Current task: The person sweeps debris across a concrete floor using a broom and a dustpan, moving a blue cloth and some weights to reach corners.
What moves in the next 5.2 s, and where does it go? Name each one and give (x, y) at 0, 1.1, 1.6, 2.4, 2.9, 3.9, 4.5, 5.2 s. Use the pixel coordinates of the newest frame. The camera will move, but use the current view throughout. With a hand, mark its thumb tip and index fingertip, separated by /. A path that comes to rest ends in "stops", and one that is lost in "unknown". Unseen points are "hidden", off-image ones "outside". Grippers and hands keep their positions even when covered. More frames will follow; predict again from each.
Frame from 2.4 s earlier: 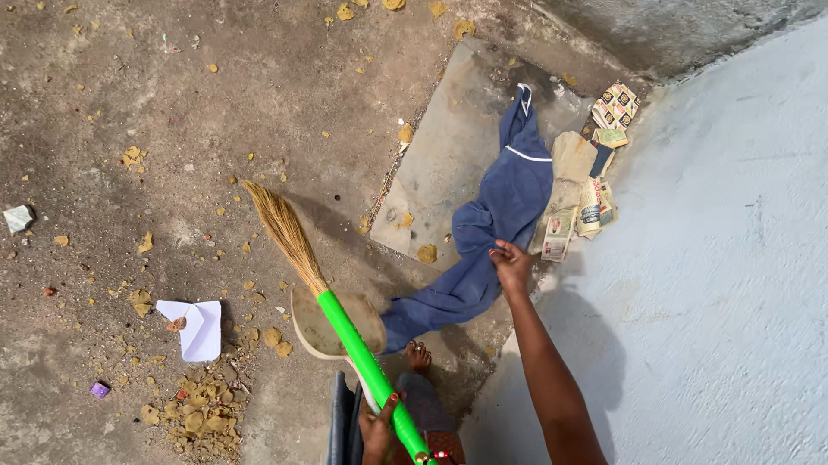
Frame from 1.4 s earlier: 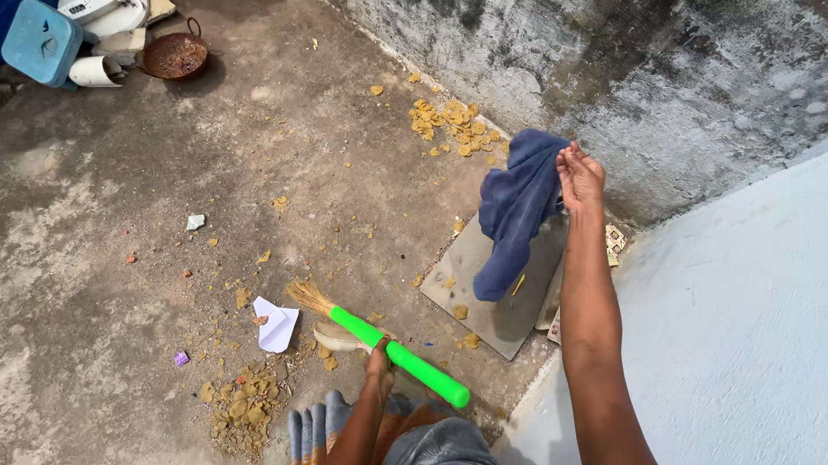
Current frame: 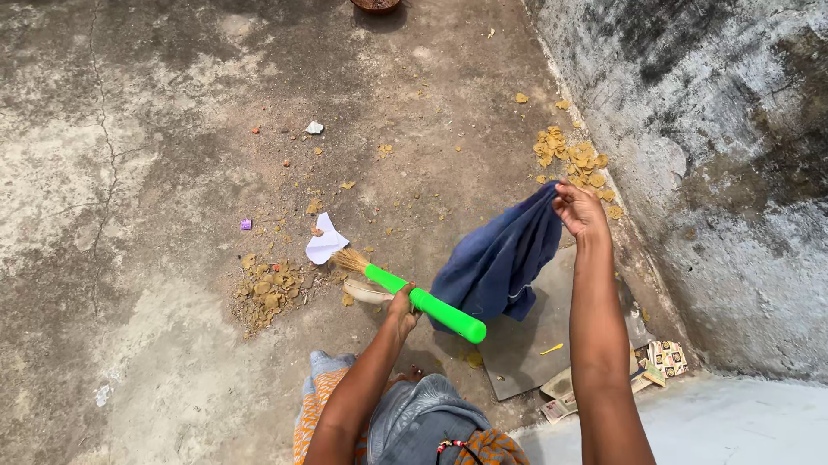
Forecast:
straw broom with green handle: (401, 288) (399, 296) (316, 317) (142, 361) (60, 344) outside outside outside
beige plastic dustpan: (369, 293) (369, 300) (285, 339) (123, 404) (52, 389) outside outside outside
blue cloth: (498, 265) (479, 283) (428, 280) (260, 112) (83, 73) outside outside outside
left hand: (414, 279)/(417, 283) (409, 284)/(419, 290) (316, 298)/(325, 301) (127, 346)/(139, 343) (39, 329)/(54, 328) outside outside outside
right hand: (558, 185)/(560, 182) (523, 182)/(520, 178) (371, 127)/(368, 122) (166, 67)/(155, 60) outside outside outside outside

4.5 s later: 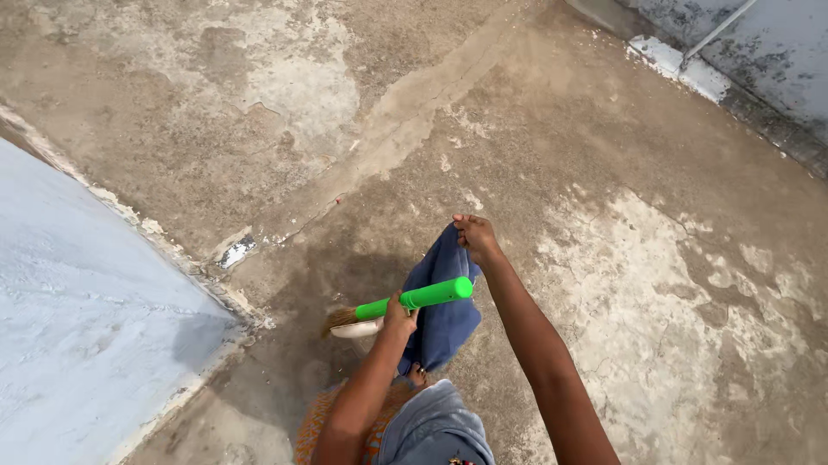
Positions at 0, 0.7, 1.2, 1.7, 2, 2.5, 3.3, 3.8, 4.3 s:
straw broom with green handle: (393, 305) (392, 229) (375, 146) (372, 40) outside outside outside outside outside
beige plastic dustpan: (358, 328) (366, 240) (343, 154) (345, 49) outside outside outside outside outside
blue cloth: (440, 310) (442, 252) (424, 131) outside outside outside outside outside outside
left hand: (397, 282)/(404, 285) (397, 209)/(402, 217) (383, 127)/(384, 138) (372, 26)/(378, 31) outside outside outside outside outside
right hand: (457, 220)/(455, 216) (455, 171)/(455, 166) (419, 69)/(423, 65) outside outside outside outside outside outside

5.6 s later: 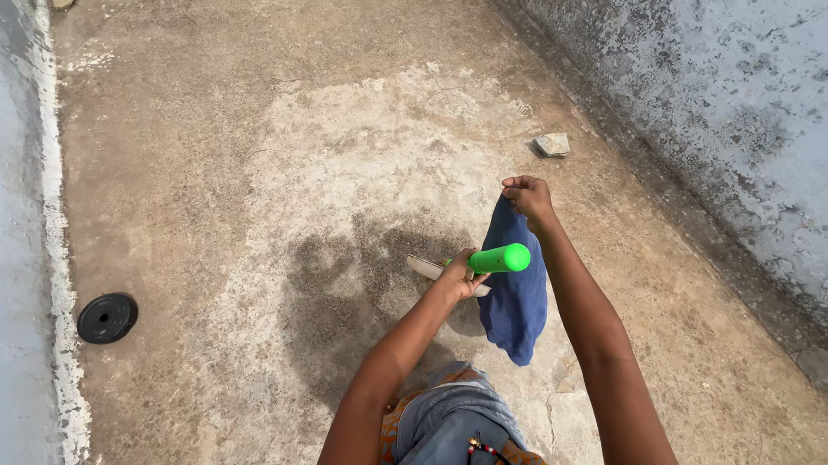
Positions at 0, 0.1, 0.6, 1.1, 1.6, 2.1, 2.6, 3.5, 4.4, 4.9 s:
straw broom with green handle: (471, 262) (466, 251) (448, 173) (433, 123) (404, 69) (395, 46) (392, 5) outside outside outside
beige plastic dustpan: (430, 270) (422, 257) (408, 188) (394, 144) (371, 87) (366, 61) (358, 19) outside outside outside
blue cloth: (512, 287) (506, 270) (484, 162) (454, 129) (429, 75) (420, 49) (419, 1) outside outside outside
left hand: (475, 246)/(478, 250) (470, 235)/(473, 240) (446, 159)/(450, 163) (429, 113)/(434, 116) (400, 59)/(408, 65) (394, 36)/(400, 41) outside/(394, 2) outside outside outside
right hand: (505, 192)/(504, 186) (498, 180)/(497, 173) (471, 108)/(475, 100) (448, 63)/(450, 56) outside outside outside outside outside outside

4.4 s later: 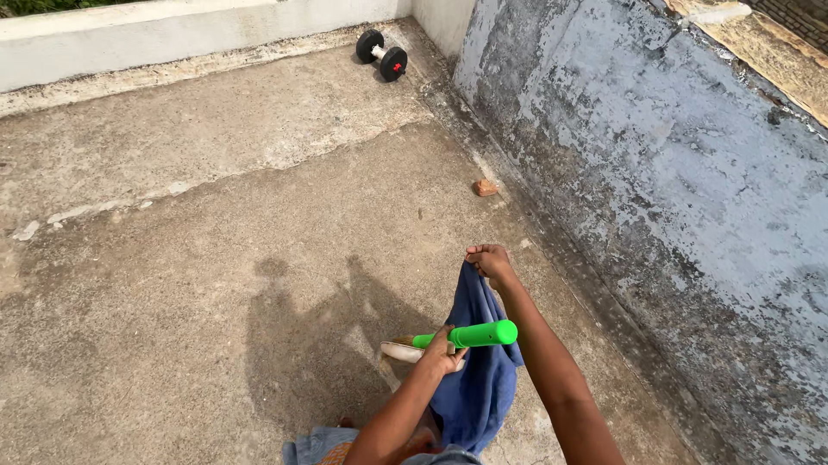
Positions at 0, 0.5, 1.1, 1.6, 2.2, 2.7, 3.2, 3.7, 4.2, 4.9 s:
straw broom with green handle: (448, 338) (428, 237) (408, 147) (417, 80) (417, 3) outside outside outside outside outside
beige plastic dustpan: (406, 353) (389, 251) (371, 154) (385, 87) (388, 15) (372, 5) outside outside outside outside
blue cloth: (475, 368) (473, 295) (453, 218) (464, 158) (454, 88) (429, 50) (408, 31) (417, 35) (402, 43) (402, 43)
left hand: (454, 317)/(458, 325) (430, 221)/(437, 228) (407, 136)/(413, 137) (417, 71)/(424, 74) outside outside outside outside outside outside
right hand: (466, 255)/(466, 249) (447, 163)/(448, 164) (431, 86)/(433, 83) (433, 29)/(433, 27) outside outside outside outside outside outside

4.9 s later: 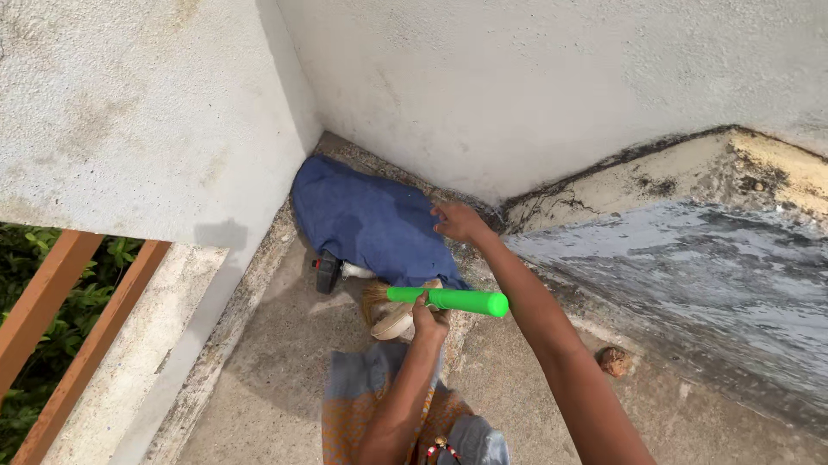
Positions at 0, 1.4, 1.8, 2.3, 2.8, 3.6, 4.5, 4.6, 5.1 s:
straw broom with green handle: (424, 296) (620, 391) (634, 415) (586, 407) (554, 369) (551, 354) (554, 366) (547, 373) (474, 353)
beige plastic dustpan: (392, 324) (579, 375) (593, 412) (550, 404) (538, 376) (538, 364) (539, 385) (527, 390) (451, 372)
reddish brick piece: (615, 362) (615, 362) (615, 362) (615, 362) (615, 362) (612, 354) (575, 338) (573, 340) (524, 294)
left hand: (423, 286)/(429, 281) (652, 402)/(619, 404) (667, 423)/(639, 421) (627, 426)/(598, 422) (618, 418)/(592, 411) (614, 394)/(594, 388) (644, 425)/(608, 414) (640, 435)/(600, 420) (568, 394)/(531, 387)
right hand: (436, 228)/(436, 212) (719, 398)/(718, 383) (718, 392)/(712, 373) (659, 373)/(660, 356) (628, 371)/(639, 355) (600, 354)/(623, 339) (564, 347)/(596, 308) (562, 347)/(595, 307) (520, 305)/(550, 259)

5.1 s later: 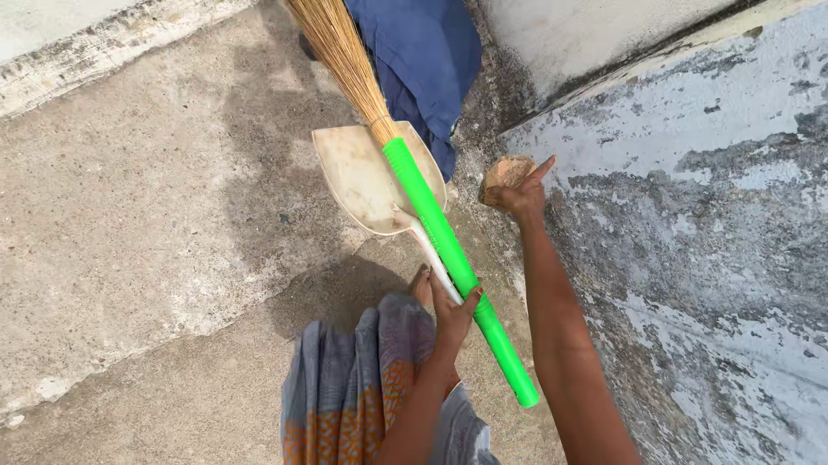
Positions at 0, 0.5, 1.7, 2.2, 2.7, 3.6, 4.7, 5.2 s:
straw broom with green handle: (414, 185) (379, 93) (384, 38) (383, 24) (375, 13) (326, 77) (68, 460) outside
beige plastic dustpan: (375, 185) (340, 101) (356, 50) (363, 35) (350, 14) (271, 139) outside outside
reddish brick piece: (507, 180) (485, 77) (458, 30) (437, 18) (437, 18) (437, 18) (437, 18) hidden
left hand: (478, 289)/(444, 262) (466, 172)/(428, 159) (466, 72)/(430, 81) (462, 58)/(430, 64) (430, 54)/(417, 63) (307, 115)/(307, 109) outside outside
right hand: (492, 192)/(560, 163) (479, 114)/(509, 45) (453, 35)/(476, 32) (459, 24)/(453, 40) (441, 14)/(444, 31) (340, 79)/(352, 91) outside/(7, 452) outside

